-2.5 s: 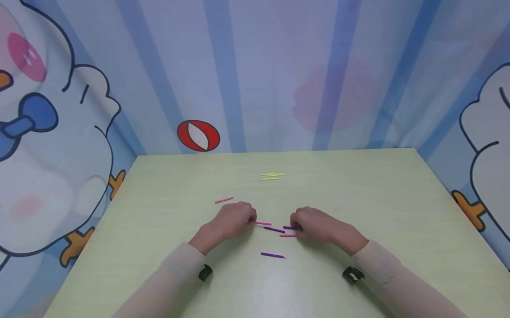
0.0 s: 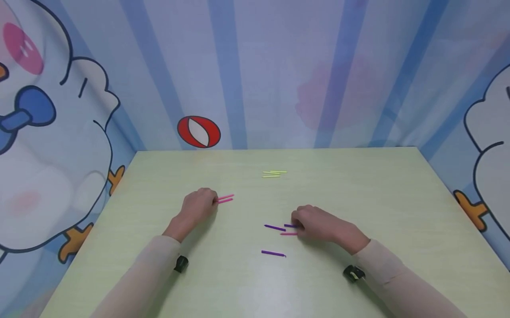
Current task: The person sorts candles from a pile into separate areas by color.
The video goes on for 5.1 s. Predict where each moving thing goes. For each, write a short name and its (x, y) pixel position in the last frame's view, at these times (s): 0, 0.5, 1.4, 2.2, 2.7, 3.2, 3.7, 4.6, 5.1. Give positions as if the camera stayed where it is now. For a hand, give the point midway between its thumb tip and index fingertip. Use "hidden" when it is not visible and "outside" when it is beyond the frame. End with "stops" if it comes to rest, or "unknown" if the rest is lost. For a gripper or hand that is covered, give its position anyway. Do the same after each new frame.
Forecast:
pink candle: (290, 234) (290, 234) (290, 234) (290, 234) (290, 234) (290, 234) (290, 235) (287, 226) (285, 219)
left hand: (219, 200) (219, 199) (240, 200) (274, 215) (282, 225) (283, 227) (283, 228) (277, 220) (276, 215)

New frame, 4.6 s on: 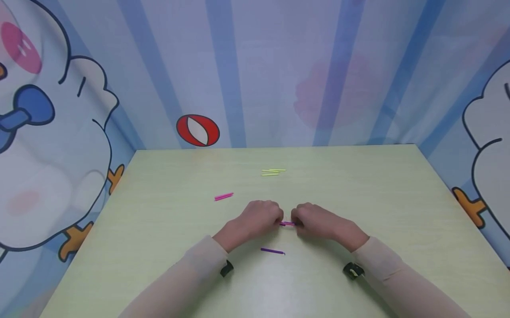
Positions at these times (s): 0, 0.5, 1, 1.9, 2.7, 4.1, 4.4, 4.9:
pink candle: (286, 223) (285, 217) (275, 216) (254, 208) (234, 204) (224, 199) stops
left hand: (276, 218) (275, 213) (268, 211) (249, 206) (231, 202) (223, 198) stops

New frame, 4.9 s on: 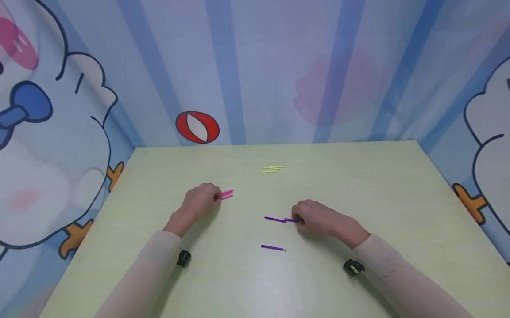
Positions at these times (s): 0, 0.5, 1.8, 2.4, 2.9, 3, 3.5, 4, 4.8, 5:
purple candle: (273, 247) (273, 247) (273, 247) (273, 247) (273, 247) (273, 248) (273, 247) (273, 241) (274, 234) (273, 233)
left hand: (223, 197) (230, 198) (258, 217) (267, 232) (267, 238) (266, 238) (268, 238) (268, 234) (268, 228) (267, 227)

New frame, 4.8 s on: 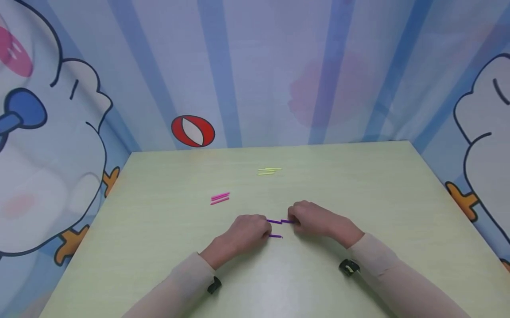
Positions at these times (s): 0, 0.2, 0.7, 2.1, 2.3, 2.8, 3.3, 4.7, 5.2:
purple candle: (290, 222) (291, 223) (301, 214) (335, 209) (336, 208) (335, 211) (335, 211) hidden hidden
right hand: (290, 220) (291, 220) (302, 213) (332, 208) (333, 208) (332, 209) (332, 210) (301, 210) (289, 212)

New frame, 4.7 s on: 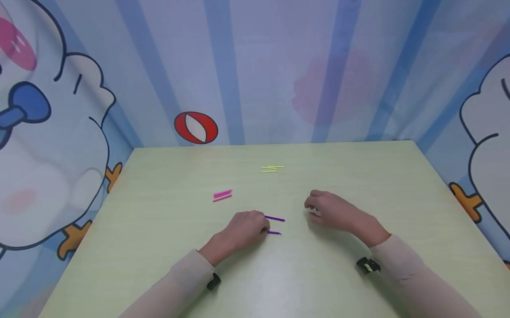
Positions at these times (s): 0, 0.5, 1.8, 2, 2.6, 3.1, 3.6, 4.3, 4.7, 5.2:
purple candle: (274, 218) (274, 218) (274, 218) (274, 217) (274, 216) (278, 221) (277, 218) (285, 215) (289, 212) (299, 208)
right hand: (304, 208) (291, 211) (274, 208) (274, 207) (273, 207) (275, 209) (276, 210) (283, 208) (288, 208) (298, 205)

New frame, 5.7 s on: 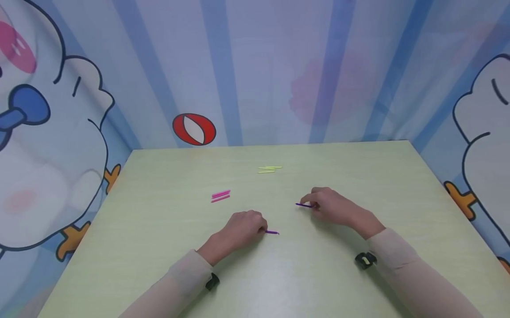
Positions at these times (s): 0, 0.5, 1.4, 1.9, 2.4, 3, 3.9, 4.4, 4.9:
purple candle: (305, 206) (318, 199) (333, 200) stops
right hand: (303, 204) (314, 198) (327, 201) (332, 202) (332, 203) (333, 201) (333, 201) (333, 200) (328, 198)

